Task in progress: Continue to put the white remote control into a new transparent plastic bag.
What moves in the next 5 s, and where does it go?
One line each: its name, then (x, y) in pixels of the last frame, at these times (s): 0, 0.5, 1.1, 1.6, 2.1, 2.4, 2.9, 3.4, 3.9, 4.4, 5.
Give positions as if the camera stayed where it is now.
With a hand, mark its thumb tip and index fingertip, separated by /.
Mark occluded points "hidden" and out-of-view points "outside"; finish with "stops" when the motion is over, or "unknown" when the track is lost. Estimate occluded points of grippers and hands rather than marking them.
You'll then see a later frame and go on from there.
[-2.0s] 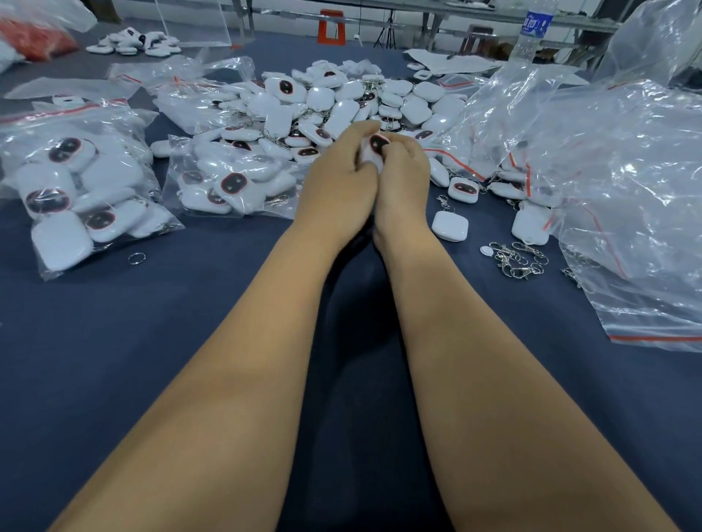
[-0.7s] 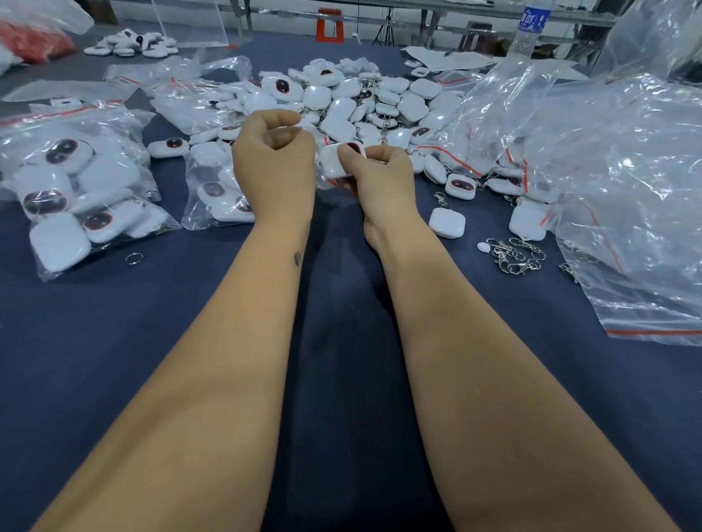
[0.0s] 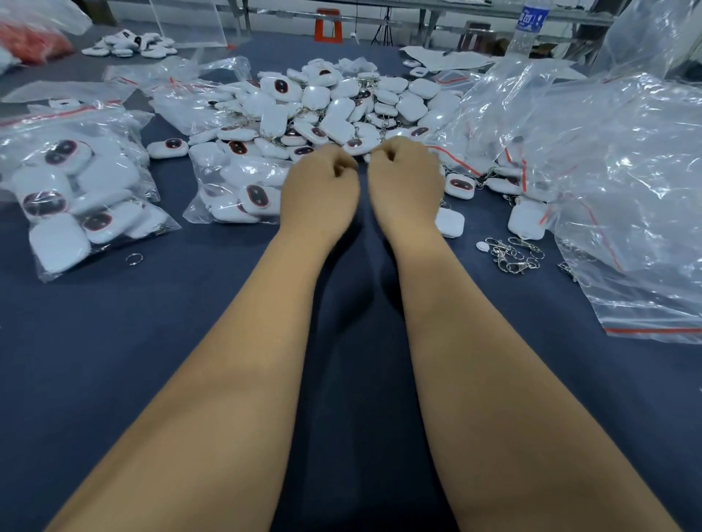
white keychain remote: (460, 186) (419, 185) (371, 184) (349, 155) (345, 158) (346, 161) (347, 164) (350, 167) (358, 161) (375, 153) (375, 129)
clear zip bag of remotes: (238, 184) (211, 186) (219, 187) (219, 187) (219, 187) (219, 187) (219, 187) (219, 187) (219, 187) (210, 188) (226, 188)
left hand: (338, 172)/(360, 163) (311, 173)/(314, 178) (330, 180)/(343, 152) (338, 161)/(349, 144) (339, 173)/(352, 139) (343, 169)/(355, 140) (344, 171)/(359, 143) (350, 167)/(359, 144) (353, 162)/(366, 137) (314, 187)/(300, 158) (313, 162)/(319, 136)
right hand: (384, 153)/(370, 159) (405, 173)/(404, 158) (360, 193)/(383, 185) (343, 171)/(341, 156) (340, 180)/(335, 158) (349, 172)/(339, 158) (352, 165)/(343, 159) (351, 164)/(346, 158) (363, 160)/(357, 155) (370, 157)/(375, 147) (375, 131)/(383, 132)

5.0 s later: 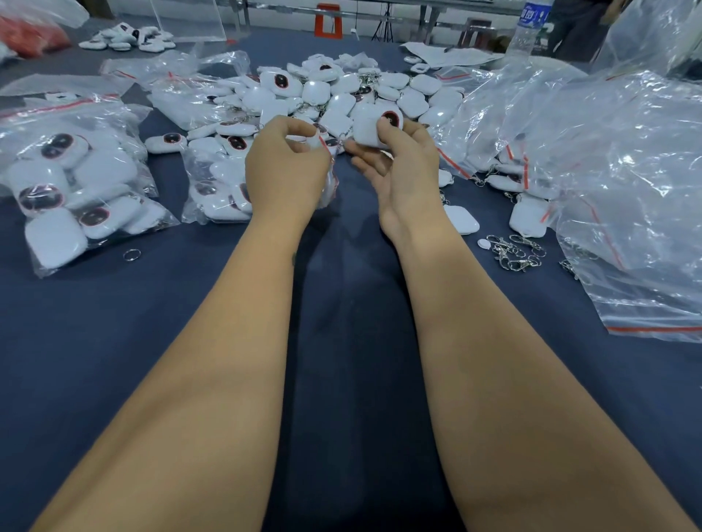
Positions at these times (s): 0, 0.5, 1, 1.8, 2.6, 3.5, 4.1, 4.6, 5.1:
white keychain remote: (376, 124) (349, 148) hidden hidden hidden hidden hidden hidden hidden
white keychain remote: (443, 177) (443, 177) (443, 177) (365, 177) (352, 145) (346, 152) (349, 156) stops
left hand: (314, 157)/(319, 131) (313, 147)/(323, 124) (318, 142)/(331, 121) (301, 162)/(312, 146) (343, 155)/(359, 137) (337, 163)/(348, 126) (339, 168)/(355, 130) (344, 160)/(354, 132) (349, 158)/(354, 133)
right hand: (376, 126)/(385, 127) (350, 144)/(358, 143) (320, 169)/(312, 188) (379, 174)/(383, 165) (345, 165)/(348, 148) (342, 176)/(341, 144) (351, 155)/(343, 143) stops

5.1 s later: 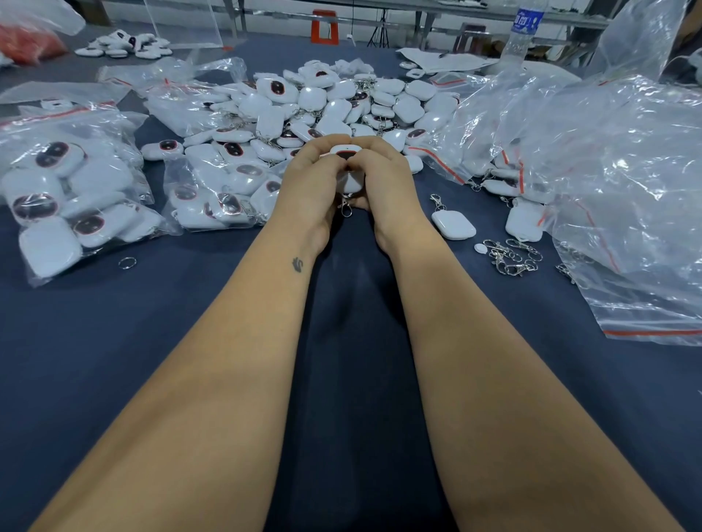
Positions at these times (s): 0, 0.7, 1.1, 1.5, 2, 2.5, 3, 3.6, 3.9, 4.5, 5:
white keychain remote: (347, 167) (381, 144) (367, 130) (329, 141) hidden hidden hidden hidden hidden hidden hidden
white keychain remote: (453, 225) (453, 225) (453, 225) (453, 225) (453, 225) (442, 209) (364, 168) (355, 173) (354, 162) (349, 171) (346, 172)
clear zip bag of remotes: (224, 192) (215, 191) (209, 193) (209, 190) (210, 192) (220, 190) (226, 192) (216, 194) stops
left hand: (346, 165)/(350, 140) (302, 148)/(322, 128) (309, 172)/(309, 181) (287, 136)/(296, 138) (307, 143)/(315, 148) (309, 154)/(327, 130) (331, 185)/(354, 132) (326, 177)/(314, 179) (319, 169)/(335, 132) (340, 190)/(360, 159) (341, 184)/(360, 164)
right hand: (348, 167)/(339, 153) (380, 142)/(376, 137) (368, 135)/(373, 137) (326, 156)/(346, 146) (351, 173)/(335, 168) (366, 186)/(373, 157) (362, 175)/(355, 167) (361, 145)/(352, 143) (345, 175)/(356, 156) (345, 193)/(341, 160) (343, 193)/(338, 158)

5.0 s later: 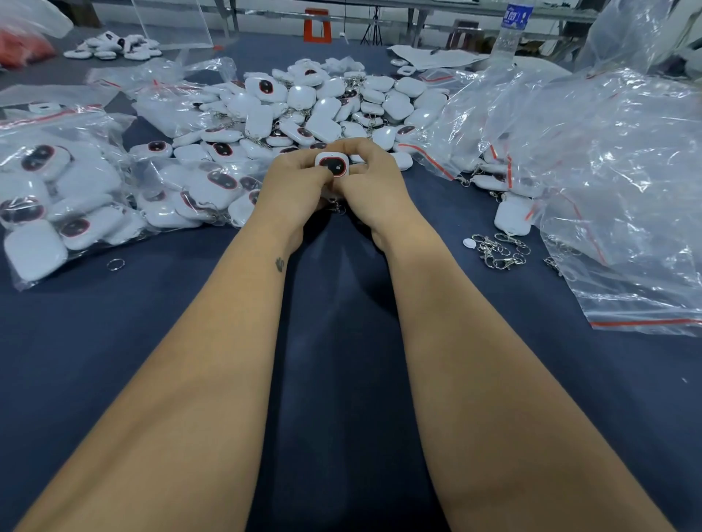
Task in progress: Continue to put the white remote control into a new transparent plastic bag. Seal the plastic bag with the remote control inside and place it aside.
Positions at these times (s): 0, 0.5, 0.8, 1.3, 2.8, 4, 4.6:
white keychain remote: (332, 169) (333, 172) (336, 174) (336, 174) (328, 143) hidden hidden
clear zip bag of remotes: (202, 193) (202, 193) (202, 193) (202, 193) (216, 192) (334, 218) (331, 209)
left hand: (330, 181)/(348, 161) (325, 184)/(336, 161) (329, 186)/(340, 166) (330, 174)/(351, 165) (310, 138)/(322, 139) (295, 131)/(322, 148) (292, 135)/(300, 141)
right hand: (332, 190)/(326, 155) (346, 180)/(332, 158) (349, 183)/(334, 162) (342, 175)/(335, 161) (324, 143)/(334, 152) (351, 136)/(352, 142) (370, 133)/(371, 124)

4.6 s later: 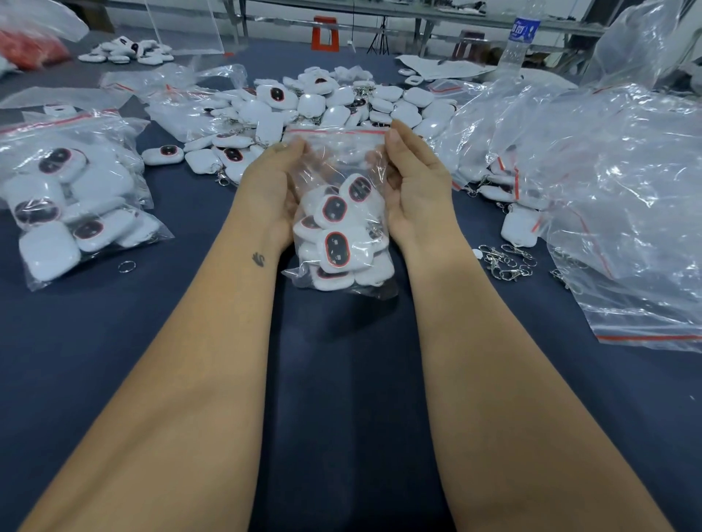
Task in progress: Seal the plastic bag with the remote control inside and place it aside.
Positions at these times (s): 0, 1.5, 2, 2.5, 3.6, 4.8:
left hand: (304, 144)/(311, 149) (320, 146)/(324, 162) (313, 142)/(326, 159) (325, 151)/(328, 160) (341, 155)/(342, 167) (287, 139)/(304, 153)
right hand: (380, 143)/(382, 135) (362, 160)/(364, 158) (351, 161)/(347, 165) (351, 160)/(348, 159) (339, 162)/(340, 161) (360, 146)/(351, 159)

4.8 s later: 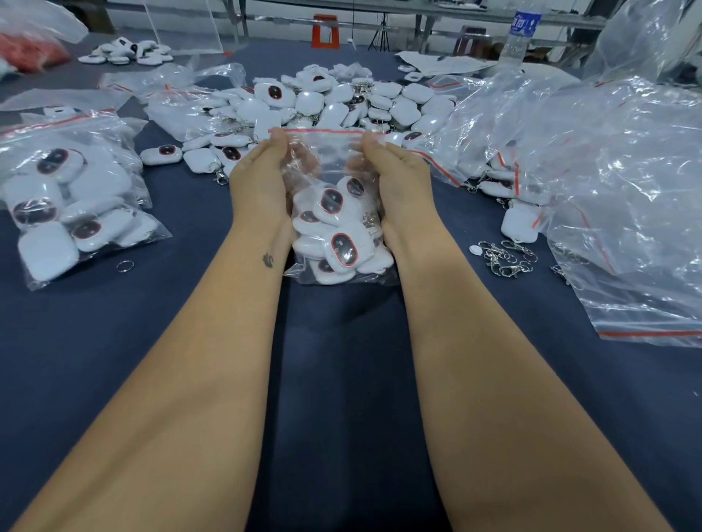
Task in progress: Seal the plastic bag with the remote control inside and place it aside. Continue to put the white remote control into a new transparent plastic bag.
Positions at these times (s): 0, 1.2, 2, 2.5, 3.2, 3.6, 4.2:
clear zip bag of remotes: (338, 213) (46, 214) (95, 210) stops
empty clear zip bag: hidden hidden (368, 119) (193, 118) (221, 163) (225, 168) (225, 168)
white keychain remote: hidden (396, 160) (396, 160) (396, 160) (377, 180) (347, 165) (348, 162)
left hand: (284, 136)/(301, 151) (85, 77)/(95, 28) (350, 177)/(348, 121) (204, 151)/(194, 100) (310, 172)/(334, 131) (353, 174)/(348, 156) (340, 169)/(345, 139)
right hand: (357, 143)/(349, 156) (128, 170)/(157, 150) (400, 171)/(378, 156) (386, 182)/(402, 140) (372, 181)/(381, 180) (362, 152)/(357, 152) (345, 179)/(337, 173)

